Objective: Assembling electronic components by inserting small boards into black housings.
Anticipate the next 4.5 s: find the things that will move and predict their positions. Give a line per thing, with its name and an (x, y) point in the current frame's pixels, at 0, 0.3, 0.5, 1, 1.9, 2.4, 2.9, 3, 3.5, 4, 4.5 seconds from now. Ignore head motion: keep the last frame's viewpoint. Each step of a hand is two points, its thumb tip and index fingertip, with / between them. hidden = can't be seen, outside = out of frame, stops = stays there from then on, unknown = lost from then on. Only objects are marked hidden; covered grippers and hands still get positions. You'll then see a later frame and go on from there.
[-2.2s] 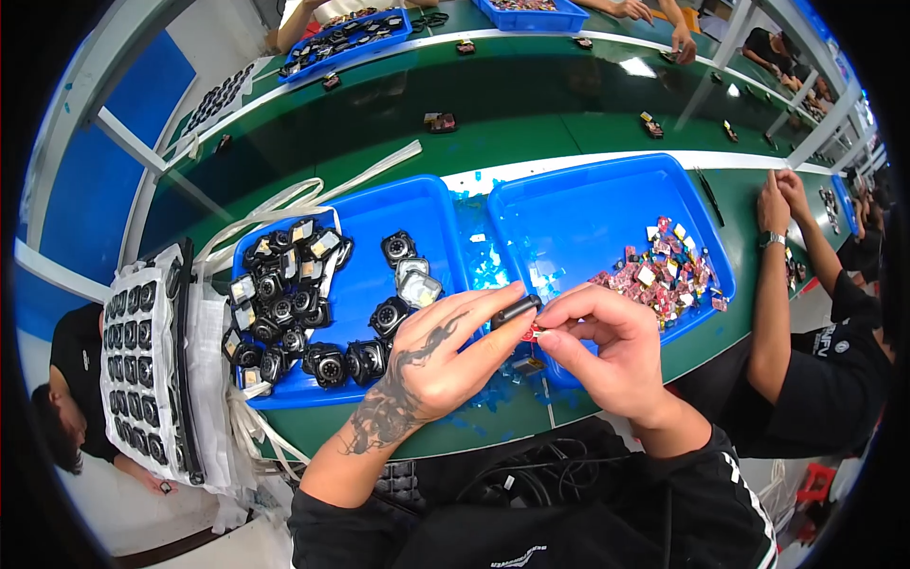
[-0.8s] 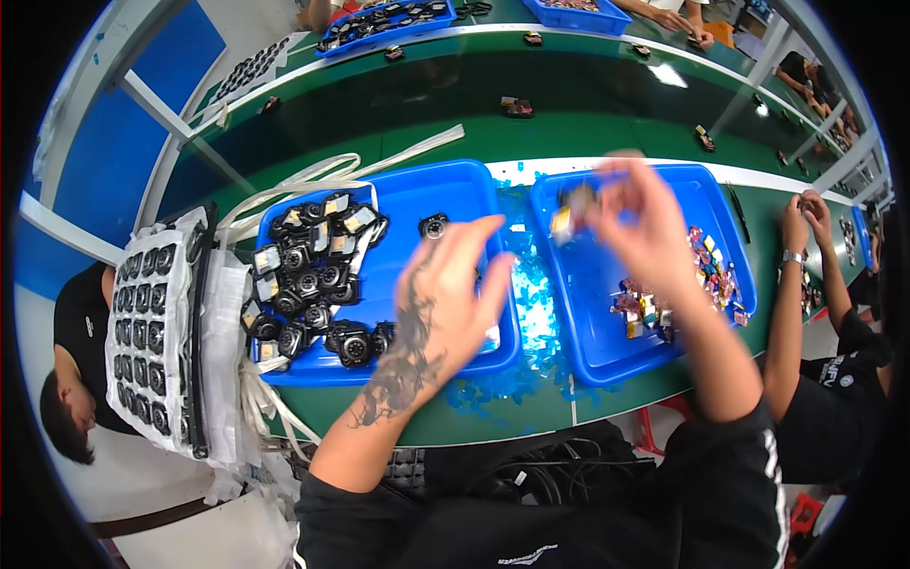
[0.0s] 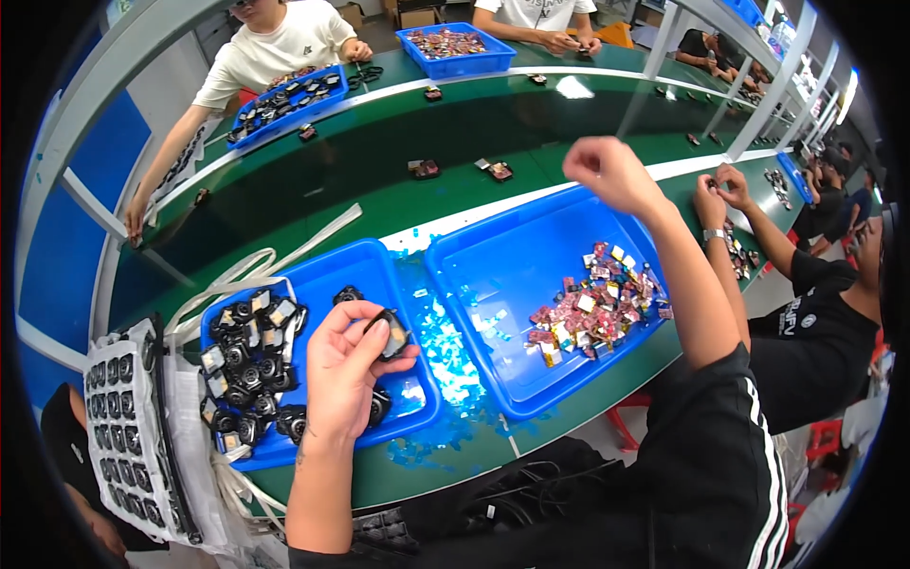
black watch housing: (388, 334) (369, 332) (389, 332) (372, 314) (428, 349) (414, 353) (420, 368) (420, 363) (427, 341) (445, 334) (440, 335)
small red circuit board with battery: hidden hidden (610, 268) (548, 312) (463, 378) (440, 371) (448, 389) (450, 361) (434, 361) (449, 359) (453, 365)
left hand: (387, 327)/(383, 314) (393, 339)/(380, 315) (406, 327)/(394, 315) (401, 334)/(416, 312) (482, 382)/(472, 364) (463, 371)/(456, 355) (469, 381)/(475, 370) (455, 358)/(466, 335) (440, 347)/(444, 316) (460, 362)/(458, 313) (454, 360)/(437, 296)
right hand: (571, 165)/(572, 163) (601, 266)/(600, 259) (616, 270)/(619, 261) (553, 308)/(556, 288) (481, 362)/(485, 352) (470, 363)/(468, 356) (478, 372)/(459, 363) (482, 358)/(472, 349) (461, 361)/(454, 343) (469, 345)/(465, 336) (463, 337)/(480, 322)

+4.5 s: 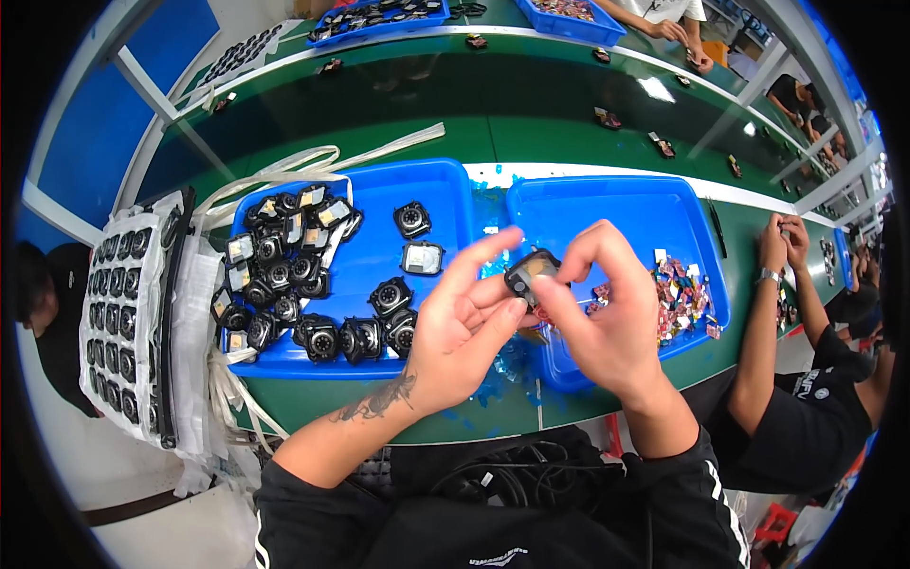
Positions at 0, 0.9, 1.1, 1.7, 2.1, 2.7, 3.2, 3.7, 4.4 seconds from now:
black watch housing: (533, 275) (535, 290) (541, 304) (537, 293) (548, 142) (602, 134) stops
small red circuit board with battery: (540, 310) (557, 310) (558, 301) (536, 306) (544, 139) (601, 130) stops
black watch housing: (422, 257) (422, 257) (422, 257) (422, 257) (440, 252) (465, 245) (449, 256) (469, 254) (497, 293)
small red circuit board with battery: hidden hidden hidden hidden hidden hidden hidden (669, 254) (534, 311)
left hand: (523, 308)/(524, 236) (520, 328)/(529, 303) (525, 320)/(534, 302) (530, 317)/(529, 248) (437, 254)/(435, 216) (441, 276)/(477, 253) (472, 268)/(463, 236) (473, 265)/(485, 241) (531, 328)/(530, 314)
right hand: (539, 286)/(564, 276) (561, 311)/(563, 300) (553, 317)/(565, 302) (543, 305)/(567, 268) (549, 150)/(567, 125) (487, 254)/(475, 264) (625, 272)/(636, 262) (674, 245)/(678, 241) (543, 309)/(547, 295)

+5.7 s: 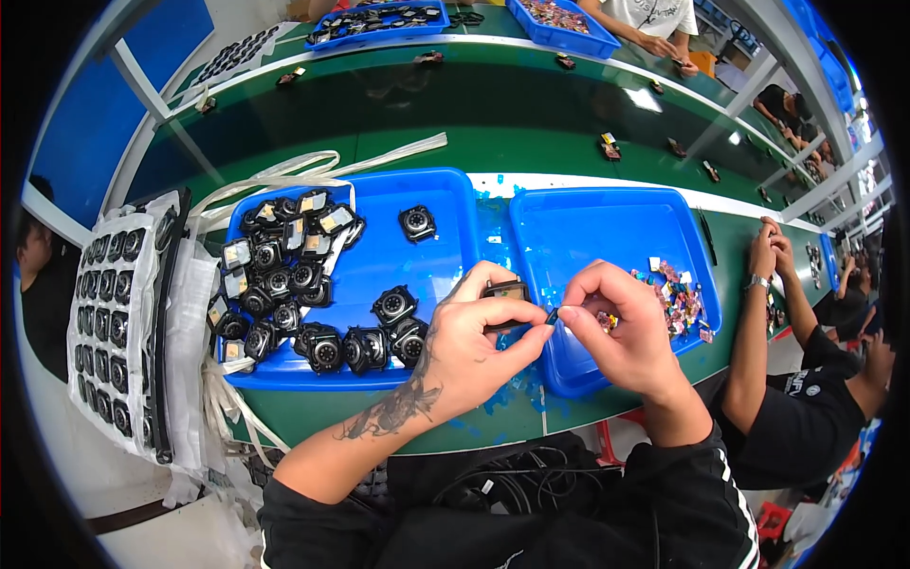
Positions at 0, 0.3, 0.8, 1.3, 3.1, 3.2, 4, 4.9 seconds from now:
black watch housing: (505, 300) (504, 302) (494, 298) (519, 272) (490, 297) (494, 297) hidden (541, 334)
small red circuit board with battery: (553, 316) (549, 311) (539, 305) (534, 306) hidden hidden hidden (567, 359)
left hand: (544, 335)/(541, 317) (540, 331)/(537, 315) (537, 321)/(535, 315) (514, 305)/(512, 245) (492, 323)/(502, 305) (497, 325)/(508, 307) (522, 351)/(532, 338) (541, 362)/(549, 346)
right hand: (561, 319)/(568, 302) (561, 304)/(565, 300) (559, 301)/(544, 281) (539, 306)/(534, 286) (553, 321)/(563, 306) (547, 333)/(556, 323) (557, 365)/(550, 357) (585, 353)/(585, 345)

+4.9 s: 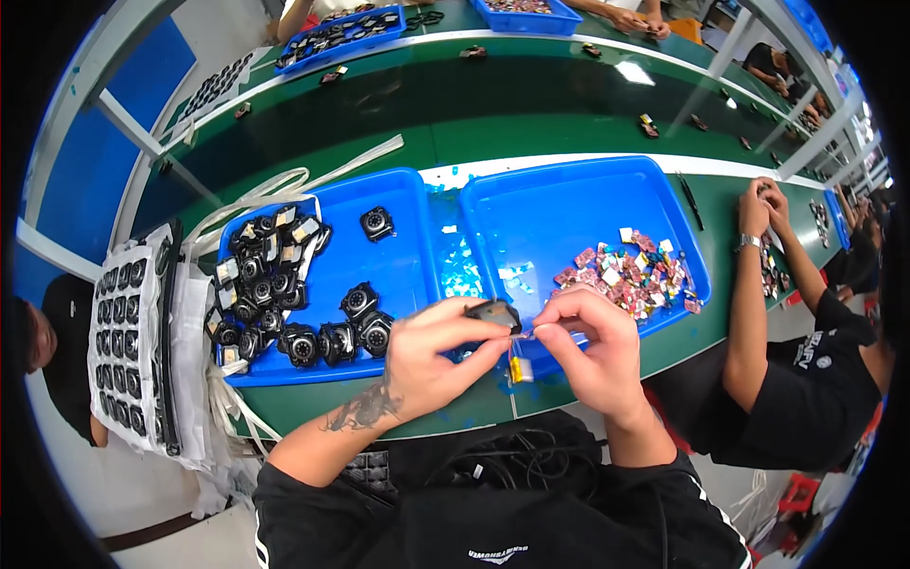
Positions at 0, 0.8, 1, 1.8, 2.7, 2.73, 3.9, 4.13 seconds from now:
black watch housing: (493, 316) (497, 294) (487, 269) (473, 280) (449, 262) (446, 256) (428, 251) (433, 252)
small red circuit board with battery: (520, 339) (509, 319) (495, 310) hidden hidden hidden hidden hidden
small red circuit board with battery: hidden hidden hidden hidden hidden hidden (624, 236) (660, 210)
left hand: (496, 343)/(501, 327) (490, 321)/(494, 270) (479, 308)/(474, 247) (475, 314)/(466, 257) (442, 275)/(447, 236) (437, 266)/(447, 232) (435, 273)/(448, 255) (443, 276)/(456, 260)
right hand: (538, 332)/(538, 324) (519, 328)/(516, 310) (517, 350)/(495, 286) (479, 308)/(487, 297) unknown

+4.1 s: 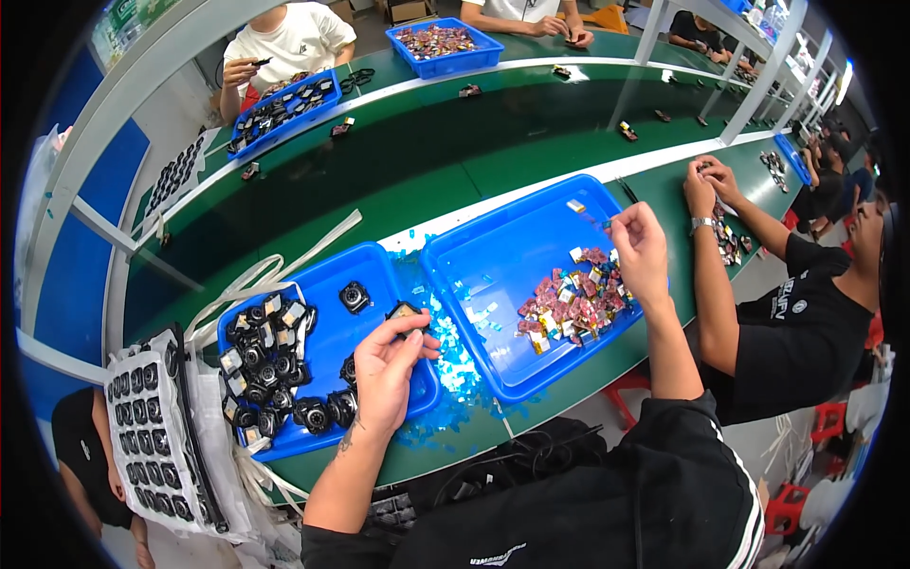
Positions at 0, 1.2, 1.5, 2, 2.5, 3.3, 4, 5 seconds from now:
black watch housing: (405, 316) (411, 334) (428, 342) (417, 333) (426, 342) (388, 330) (393, 328) (425, 319)
small red circuit board with battery: (600, 223) (448, 335) (458, 338) (460, 341) (466, 348) (430, 327) (432, 327) (450, 337)
left hand: (418, 334)/(426, 317) (444, 344)/(449, 339) (450, 350)/(460, 342) (460, 350)/(448, 337) (473, 362)/(459, 342) (420, 329)/(418, 324) (423, 326)/(424, 321) (438, 340)/(409, 283)
right hand: (614, 222)/(615, 223) (466, 323)/(459, 312) (460, 334)/(452, 328) (467, 341)/(466, 331) (469, 341)/(467, 336) (464, 361)/(455, 351) (463, 359)/(468, 347) (466, 335)/(446, 321)

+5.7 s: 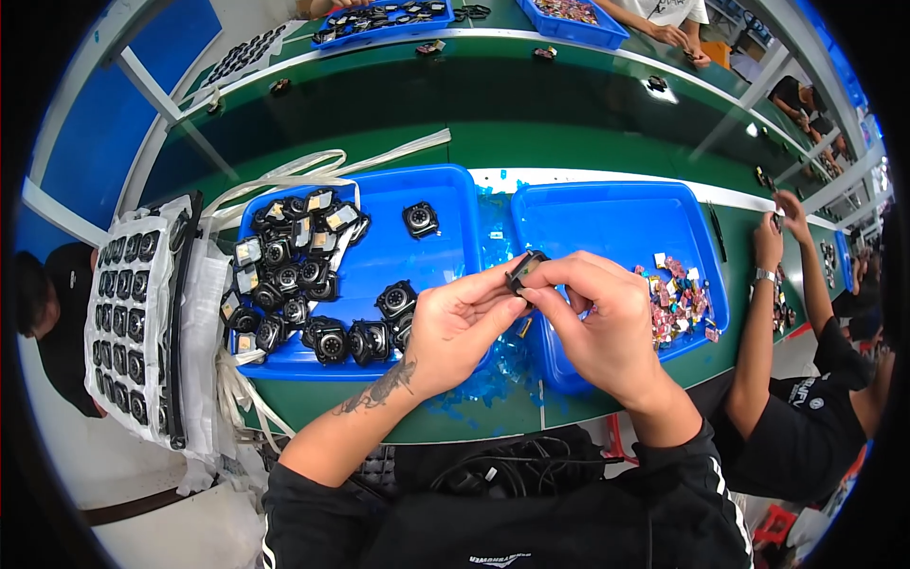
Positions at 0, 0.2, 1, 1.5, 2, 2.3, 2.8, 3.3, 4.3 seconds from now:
black watch housing: (526, 272) (525, 275) (520, 265) (521, 289) (528, 280) (531, 279) (488, 261) (525, 150) (558, 144)
small red circuit board with battery: (532, 304) (531, 305) (536, 305) (539, 304) (538, 300) (537, 300) (496, 285) (520, 147) (554, 142)
black watch housing: (419, 219) (419, 219) (419, 219) (419, 219) (419, 219) (419, 219) (419, 219) (427, 229) (486, 279)
left hand: (516, 306)/(524, 259) (517, 310)/(527, 264) (512, 303)/(523, 265) (513, 313)/(522, 302) (526, 310)/(532, 266) (523, 308)/(530, 266) (496, 283)/(465, 221) (445, 265)/(435, 222) (489, 276)/(488, 245)
right hand: (536, 291)/(537, 280) (537, 293)/(543, 285) (553, 310)/(554, 301) (555, 301)/(554, 293) (540, 298)/(561, 284) (537, 296)/(559, 277) (516, 274)/(506, 212) (530, 149)/(533, 123) (641, 320)/(645, 309)

